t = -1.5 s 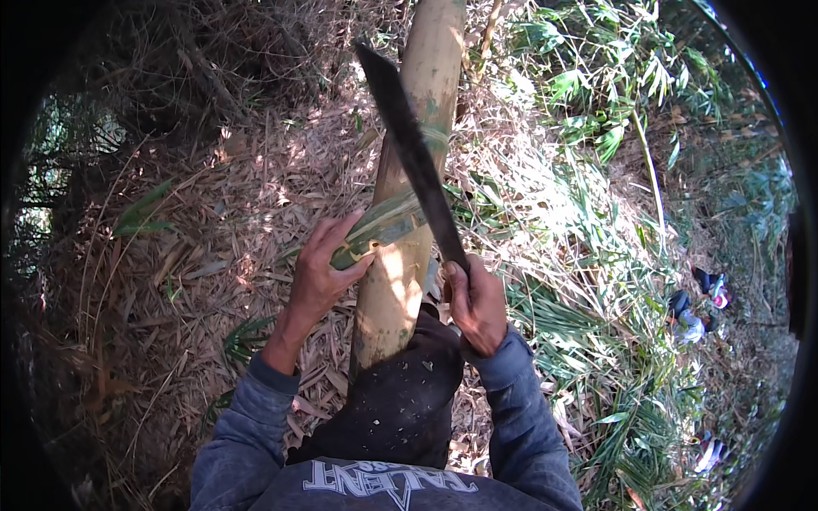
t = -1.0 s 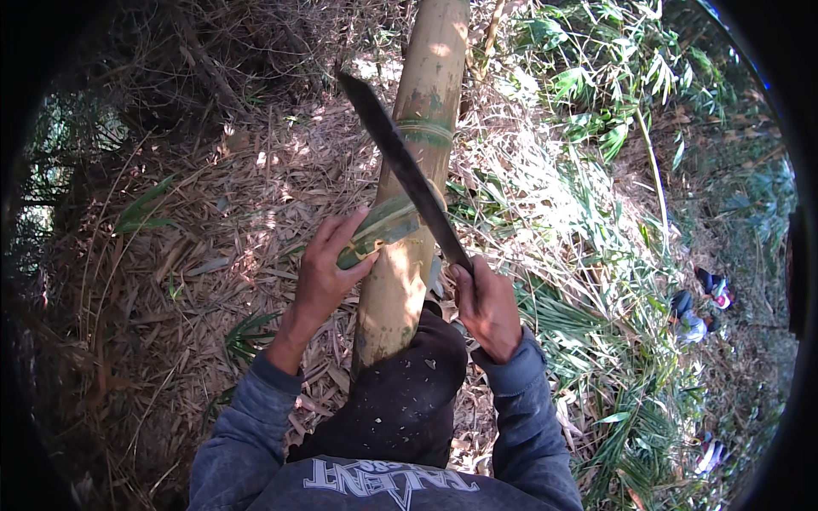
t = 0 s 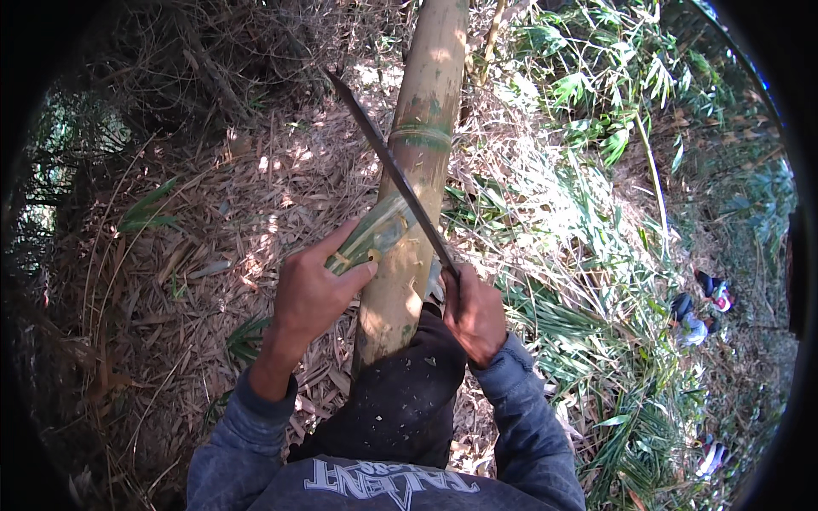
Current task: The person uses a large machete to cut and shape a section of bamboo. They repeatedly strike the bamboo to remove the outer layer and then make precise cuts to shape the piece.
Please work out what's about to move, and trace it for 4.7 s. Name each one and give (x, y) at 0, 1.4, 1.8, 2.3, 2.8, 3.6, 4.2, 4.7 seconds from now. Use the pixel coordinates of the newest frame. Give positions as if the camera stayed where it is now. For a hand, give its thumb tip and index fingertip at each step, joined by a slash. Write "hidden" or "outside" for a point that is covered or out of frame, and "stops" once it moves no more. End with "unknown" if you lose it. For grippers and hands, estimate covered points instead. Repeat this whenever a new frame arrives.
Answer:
large machete: (400, 183) (472, 196) (463, 229) (497, 220) (484, 164) (450, 196) (383, 188) (399, 191)
short green bamboo section: (373, 233) (397, 225) (384, 222) (398, 237) (375, 217) (386, 222) (379, 218) (378, 217)
left hand: (368, 268)/(349, 223) (376, 242)/(378, 219) (390, 258)/(389, 222) (322, 217)/(365, 218) (334, 230)/(330, 207) (376, 254)/(349, 208) (338, 227)/(339, 207) (338, 227)/(334, 209)
right hand: (444, 279)/(450, 270) (458, 260)/(449, 260) (427, 283)/(435, 273) (439, 266)/(456, 238) (471, 277)/(474, 259) (454, 314)/(461, 299) (422, 313)/(431, 290) (428, 323)/(436, 301)

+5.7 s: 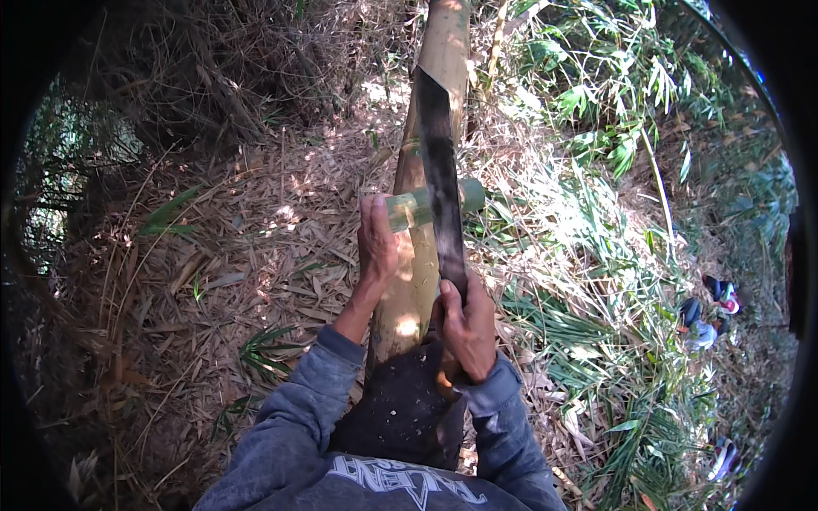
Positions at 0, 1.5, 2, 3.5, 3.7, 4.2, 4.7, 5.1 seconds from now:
large machete: (444, 204) (464, 200) (462, 204) (413, 189) (477, 177) (455, 192) (463, 182) (458, 185)
short green bamboo section: (426, 206) (446, 204) (447, 205) (415, 211) (417, 201) (447, 198) stops
left hand: (377, 201)/(387, 199) (404, 188)/(404, 197) (403, 189)/(404, 197) (374, 205)/(372, 201) (386, 195)/(387, 187) (396, 185)/(404, 187) (397, 190)/(402, 189) (398, 192)/(401, 189)
right hand: (446, 283)/(443, 280) (447, 267)/(441, 273) (454, 260)/(448, 269) (422, 289)/(425, 287) (457, 276)/(454, 275) (448, 258)/(442, 264) (453, 258)/(446, 269) (454, 261)/(451, 267)

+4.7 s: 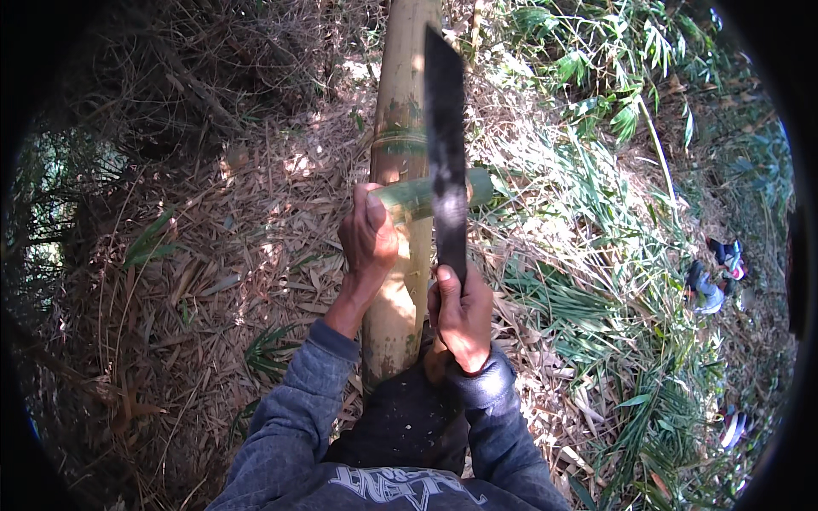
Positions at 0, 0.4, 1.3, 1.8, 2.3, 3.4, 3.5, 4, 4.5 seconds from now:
large machete: (449, 179) (442, 182) (428, 199) (427, 198) (540, 215) (525, 205) (487, 198) (437, 176) (425, 188)
short green bamboo section: (431, 194) (429, 196) (437, 200) (436, 193) (424, 232) (404, 210) (404, 209) (400, 215) (402, 222)
left hand: (374, 195)/(381, 190) (376, 196)/(380, 190) (379, 189)/(379, 192) (380, 189)/(377, 188) (375, 197)/(374, 199) (392, 255)/(383, 214) (389, 251)/(382, 211) (396, 249)/(383, 214) (395, 252)/(381, 216)
right hand: (442, 267)/(436, 277) (444, 270)/(442, 275) (429, 271)/(424, 278) (434, 265)/(436, 268) (486, 265)/(492, 261) (503, 305)/(489, 297) (492, 295)/(483, 289) (456, 262)/(464, 266) (452, 267)/(460, 271)

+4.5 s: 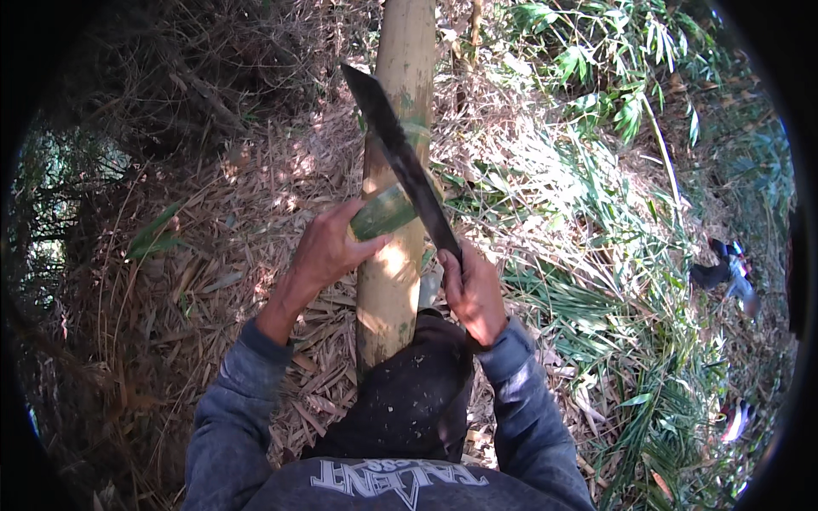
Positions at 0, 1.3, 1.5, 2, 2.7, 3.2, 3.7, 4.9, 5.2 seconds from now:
large machete: (412, 176) (417, 164) (406, 164) (442, 143) (413, 162) (447, 137) (411, 147) (382, 178) (367, 178)
short green bamboo section: (390, 211) (387, 207) (393, 203) (392, 207) (386, 204) (382, 202) (376, 203) (362, 230) (376, 232)
left hand: (383, 240)/(369, 205) (380, 239)/(360, 203) (379, 237)/(365, 200) (377, 242)/(362, 198) (381, 238)/(362, 203) (374, 238)/(363, 209) (372, 236)/(361, 213) (353, 266)/(337, 218) (367, 272)/(345, 224)
right hand: (440, 254)/(448, 259) (443, 262)/(452, 262) (439, 255)/(446, 251) (441, 244)/(448, 248) (435, 241)/(438, 249) (438, 242)/(444, 243) (434, 234)/(435, 237) (424, 275)/(428, 259) (413, 267)/(420, 254)

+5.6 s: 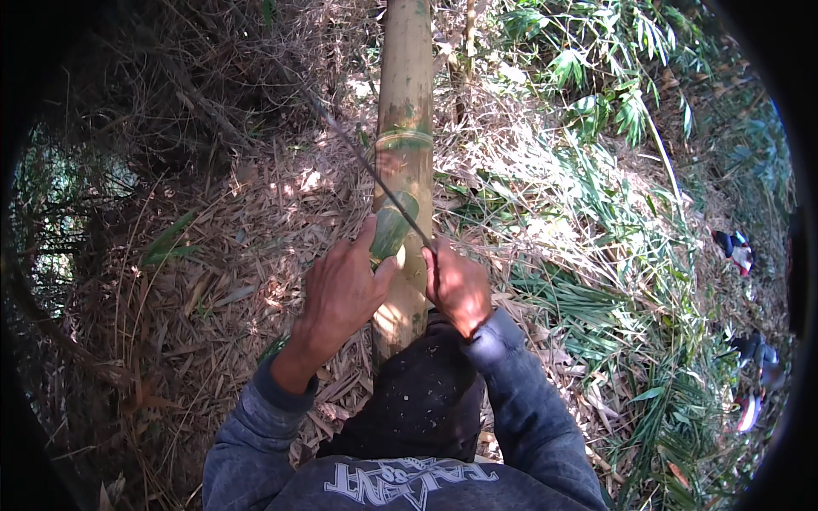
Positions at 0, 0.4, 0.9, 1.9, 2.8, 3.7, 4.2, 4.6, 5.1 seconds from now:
large machete: (373, 175) (379, 174) (382, 163) (408, 182) (408, 166) (387, 180) (387, 175) (430, 158) (412, 173)
short green bamboo section: (392, 226) (392, 227) (389, 228) (388, 219) (381, 216) (377, 225) (376, 229) (390, 207) (388, 213)
left hand: (386, 264)/(364, 218) (384, 261)/(365, 217) (381, 257)/(367, 210) (384, 242)/(373, 203) (375, 240)/(361, 205) (376, 240)/(360, 211) (379, 245)/(361, 214) (380, 229)/(372, 198) (380, 230)/(374, 196)
right hand: (426, 253)/(433, 250) (424, 255)/(432, 251) (445, 253)/(449, 246) (440, 252)/(449, 259) (445, 261)/(448, 250) (425, 258)/(432, 254) (430, 261)/(436, 259) (455, 244)/(463, 247) (440, 243)/(452, 246)

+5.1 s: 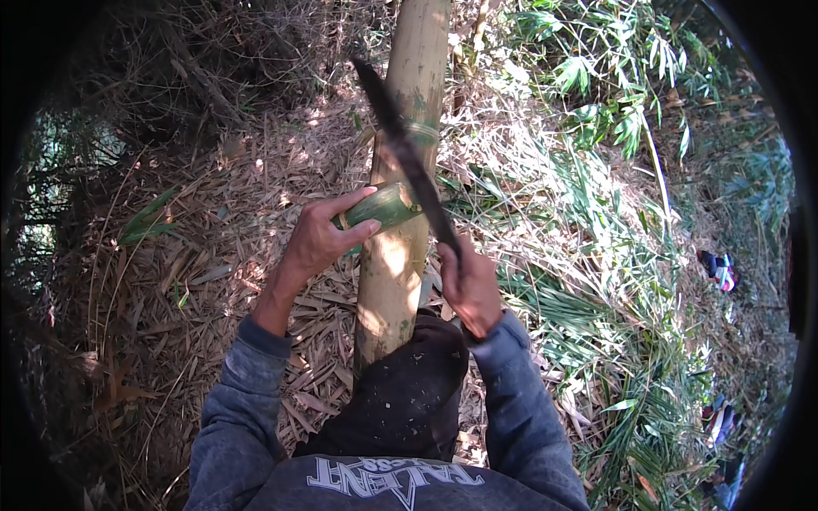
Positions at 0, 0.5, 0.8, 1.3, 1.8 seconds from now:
left hand: (372, 228)/(369, 189) (373, 223)/(367, 189) (375, 225)/(370, 191) (377, 227)/(371, 193) (361, 250)/(353, 203)
right hand: (437, 247)/(448, 251) (440, 251)/(451, 258) (439, 251)/(451, 254) (440, 251)/(452, 254) (443, 268)/(450, 259)

